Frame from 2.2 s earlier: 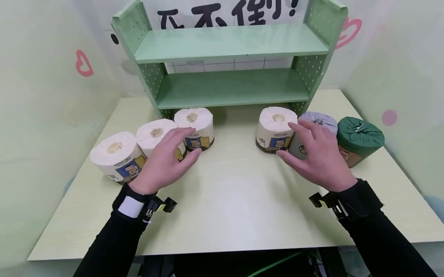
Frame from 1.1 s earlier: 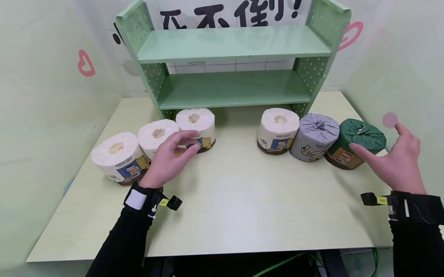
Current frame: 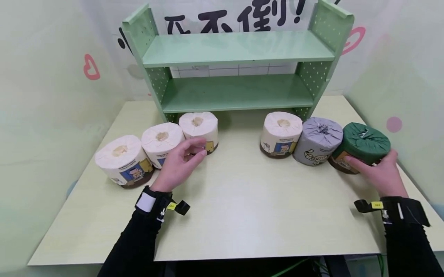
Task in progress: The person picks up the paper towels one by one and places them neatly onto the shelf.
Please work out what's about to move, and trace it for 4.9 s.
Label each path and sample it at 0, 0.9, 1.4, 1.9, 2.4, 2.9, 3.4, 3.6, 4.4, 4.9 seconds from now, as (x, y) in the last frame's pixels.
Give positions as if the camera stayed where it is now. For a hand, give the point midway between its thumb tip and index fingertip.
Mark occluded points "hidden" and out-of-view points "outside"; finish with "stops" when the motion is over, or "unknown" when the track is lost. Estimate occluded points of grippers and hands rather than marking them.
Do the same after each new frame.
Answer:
green wrapped paper roll: (359, 147) (364, 146) (381, 130) (381, 108) (369, 77) (353, 45) (329, 21) (318, 16) (298, 22) (295, 24)
left hand: (199, 148) (200, 150) (200, 150) (201, 152) (202, 152) stops
right hand: (360, 152) (362, 148) (376, 131) (378, 107) (366, 75) (349, 43) (327, 16) (317, 10) (299, 14) (300, 17)

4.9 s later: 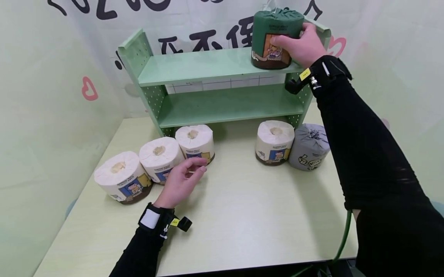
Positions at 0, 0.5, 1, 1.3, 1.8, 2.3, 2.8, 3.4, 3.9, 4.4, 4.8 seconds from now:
right hand: (281, 32) (279, 32) (277, 35) (276, 34) (283, 37) (298, 62) (315, 95) (320, 129) (314, 148) (309, 150) (309, 149)

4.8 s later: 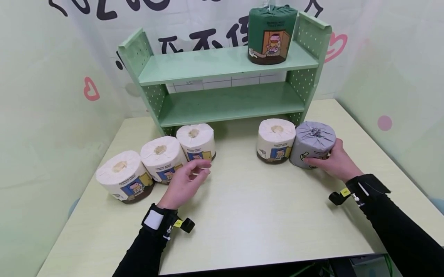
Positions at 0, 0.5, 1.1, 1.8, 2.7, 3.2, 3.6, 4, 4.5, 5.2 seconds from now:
lavender wrapped paper roll: (313, 145) (314, 145) (318, 140) (319, 116) (283, 73) (257, 49) (232, 38) (222, 45) (220, 43) (221, 41)
right hand: (311, 148) (311, 149) (316, 143) (317, 118) (282, 75) (256, 54) (232, 43) (223, 46) stops

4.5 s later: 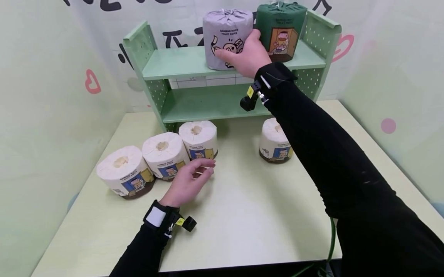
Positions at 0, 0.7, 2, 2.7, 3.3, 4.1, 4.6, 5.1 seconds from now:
white wrapped paper roll: (277, 142) (277, 142) (277, 142) (277, 142) (279, 141) (282, 140) (285, 134) (283, 125)
right hand: (228, 40) (229, 40) (288, 114) (281, 142) (276, 142) (277, 141) (281, 136) (277, 126)

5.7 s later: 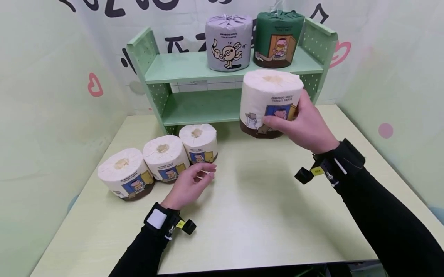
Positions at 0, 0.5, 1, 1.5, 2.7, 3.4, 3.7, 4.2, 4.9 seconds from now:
white wrapped paper roll: (271, 104) (254, 81) (226, 68) (194, 56) (179, 52) (177, 49) (175, 48) stops
right hand: (263, 102) (248, 84) (225, 73) (196, 61) (188, 56) (189, 63) (184, 62) (181, 60) (191, 82)

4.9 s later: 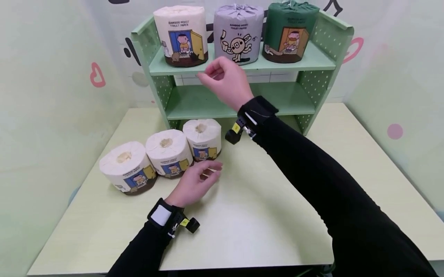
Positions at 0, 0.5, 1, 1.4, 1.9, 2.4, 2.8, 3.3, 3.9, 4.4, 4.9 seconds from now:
white wrapped paper roll: (128, 168) (128, 168) (128, 168) (128, 168) (128, 168) (134, 168) (134, 169) (119, 162) (145, 145) (186, 135) (219, 126)
left hand: (214, 169) (215, 171) (210, 166) (164, 154) (103, 161) (114, 166) (116, 166) (98, 161) (120, 144) (159, 130) (196, 120)
right hand: (198, 76) (218, 105) (267, 128) (294, 134) (304, 139) (304, 142) (304, 142) (303, 141) stops

